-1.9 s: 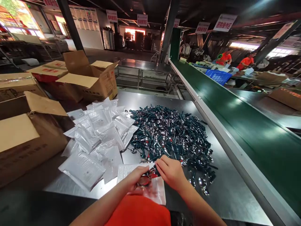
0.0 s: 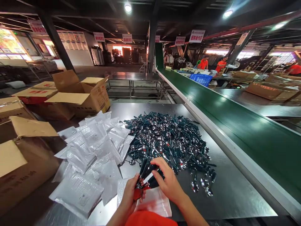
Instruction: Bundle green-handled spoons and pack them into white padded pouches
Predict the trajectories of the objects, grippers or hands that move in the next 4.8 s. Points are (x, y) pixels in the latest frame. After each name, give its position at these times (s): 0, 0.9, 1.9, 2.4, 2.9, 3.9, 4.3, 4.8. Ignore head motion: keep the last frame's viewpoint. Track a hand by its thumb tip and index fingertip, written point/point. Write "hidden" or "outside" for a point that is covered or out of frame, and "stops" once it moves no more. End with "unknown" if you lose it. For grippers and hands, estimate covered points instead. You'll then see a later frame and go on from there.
bundle of green-handled spoons: (143, 178) (149, 182) hidden hidden (149, 170) (147, 177) (146, 179) (148, 180)
left hand: (139, 171)/(143, 183) (145, 178)/(145, 188) unknown
right hand: (155, 170)/(151, 165) (153, 170)/(152, 169) (165, 177)/(169, 180) unknown

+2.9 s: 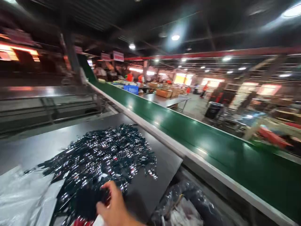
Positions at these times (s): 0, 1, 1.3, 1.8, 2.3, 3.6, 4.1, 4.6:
bundle of green-handled spoons: (87, 210) (82, 225) outside outside outside (134, 203) (124, 189) (100, 205)
right hand: (95, 210)/(100, 191) (104, 199)/(98, 195) (96, 207)/(97, 211) (98, 204)/(90, 200) (102, 202)/(96, 193) (136, 195)/(138, 198) (129, 179)/(131, 180) (102, 207)/(100, 193)

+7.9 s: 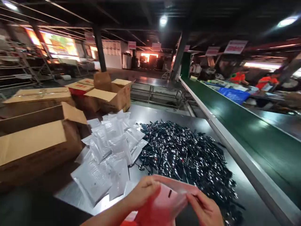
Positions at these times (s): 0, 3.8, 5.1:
white padded pouch: (162, 204) (108, 150) (108, 150)
left hand: (161, 183)/(168, 193) (98, 189)/(94, 185) (136, 169)/(140, 169)
right hand: (186, 194)/(183, 194) (176, 217)/(172, 223) (150, 163)/(153, 159)

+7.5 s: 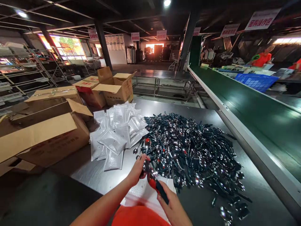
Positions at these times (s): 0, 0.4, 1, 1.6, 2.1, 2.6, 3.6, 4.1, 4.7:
bundle of green-handled spoons: (146, 168) (144, 163) (152, 175) (159, 179) (164, 195) (152, 195) (144, 170) (142, 169) (141, 170)
left hand: (146, 153)/(148, 161) (143, 147)/(141, 146) (159, 160)/(155, 167) (161, 173)/(159, 181) (157, 171)/(154, 178) (160, 180)/(153, 192) (144, 168)/(145, 178) (142, 166)/(143, 176) (142, 168)/(142, 178)
right hand: (157, 193)/(154, 179) (160, 205)/(156, 187) (150, 184)/(150, 171) (160, 173)/(160, 163) (159, 190)/(157, 173) (156, 197)/(150, 192) (190, 157)/(191, 158) (172, 159)/(173, 159) (181, 172)/(183, 173)

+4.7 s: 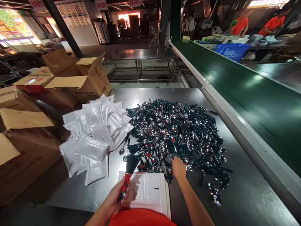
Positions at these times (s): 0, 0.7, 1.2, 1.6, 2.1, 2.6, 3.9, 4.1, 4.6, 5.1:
bundle of green-handled spoons: (128, 176) (131, 171) (136, 173) (132, 171) (138, 181) (145, 186) (143, 195) (143, 194) (145, 200) (145, 202)
left hand: (128, 175)/(130, 183) (129, 164)/(133, 175) (129, 171)/(137, 176) (134, 172)/(136, 174) (134, 170)/(142, 178) (142, 177)/(147, 190) (135, 185)/(140, 199) (135, 185)/(139, 197) (137, 189)/(141, 204) (137, 187)/(142, 206)
right hand: (172, 160)/(173, 160) (160, 185)/(157, 186) (158, 184)/(156, 180) (158, 185)/(156, 181) (155, 194)/(151, 187) (149, 192)/(151, 185) (159, 192)/(160, 195) (158, 195)/(155, 173) (161, 193)/(159, 188) (158, 194)/(157, 194)

